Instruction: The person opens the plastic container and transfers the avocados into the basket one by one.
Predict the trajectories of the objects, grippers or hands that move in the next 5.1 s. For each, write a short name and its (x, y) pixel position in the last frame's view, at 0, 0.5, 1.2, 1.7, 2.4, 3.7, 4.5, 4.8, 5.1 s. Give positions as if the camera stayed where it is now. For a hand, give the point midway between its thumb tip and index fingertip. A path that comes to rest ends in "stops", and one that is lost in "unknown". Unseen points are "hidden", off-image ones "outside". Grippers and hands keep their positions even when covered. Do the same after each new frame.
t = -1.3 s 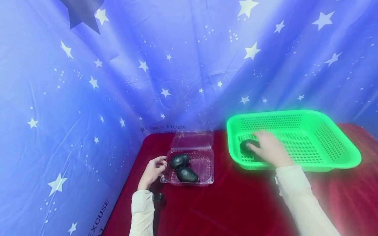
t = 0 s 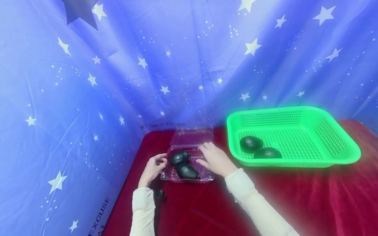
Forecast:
dark avocado: (188, 172) (188, 172) (186, 173) (186, 172) (186, 171) (209, 150) (227, 141) (235, 139) (243, 136)
right hand: (202, 155) (195, 159) (191, 166) (188, 171) (189, 171) (211, 149) (230, 140) (237, 138) (245, 134)

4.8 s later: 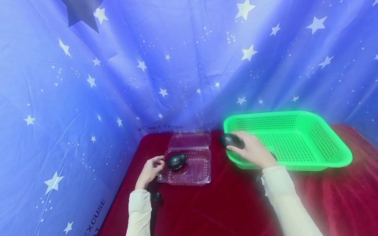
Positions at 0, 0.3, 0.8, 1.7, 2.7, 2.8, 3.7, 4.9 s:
dark avocado: (232, 142) (239, 138) (250, 138) (256, 142) (255, 142) (255, 143) (257, 145) (257, 146)
right hand: (233, 140) (242, 137) (253, 136) (260, 139) (259, 140) (259, 140) (259, 143) (228, 139)

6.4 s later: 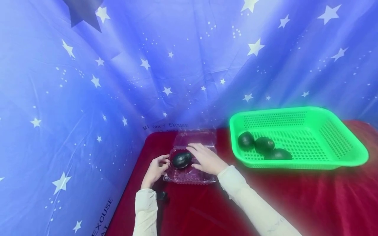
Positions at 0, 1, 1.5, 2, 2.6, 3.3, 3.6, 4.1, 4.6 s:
dark avocado: (182, 160) (181, 161) (183, 164) (184, 170) (189, 166) (199, 153) (205, 149) (216, 146) (229, 142)
right hand: (194, 157) (188, 166) (187, 166) (186, 170) (192, 167) (203, 154) (209, 148) (220, 145) (232, 143)

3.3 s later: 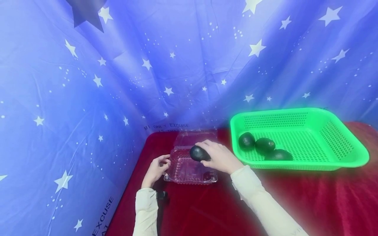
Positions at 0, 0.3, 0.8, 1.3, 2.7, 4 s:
dark avocado: (200, 153) (206, 149) (216, 146) (229, 143) (273, 133) (267, 144)
right hand: (204, 154) (210, 149) (221, 146) (233, 143) (276, 134) (268, 143)

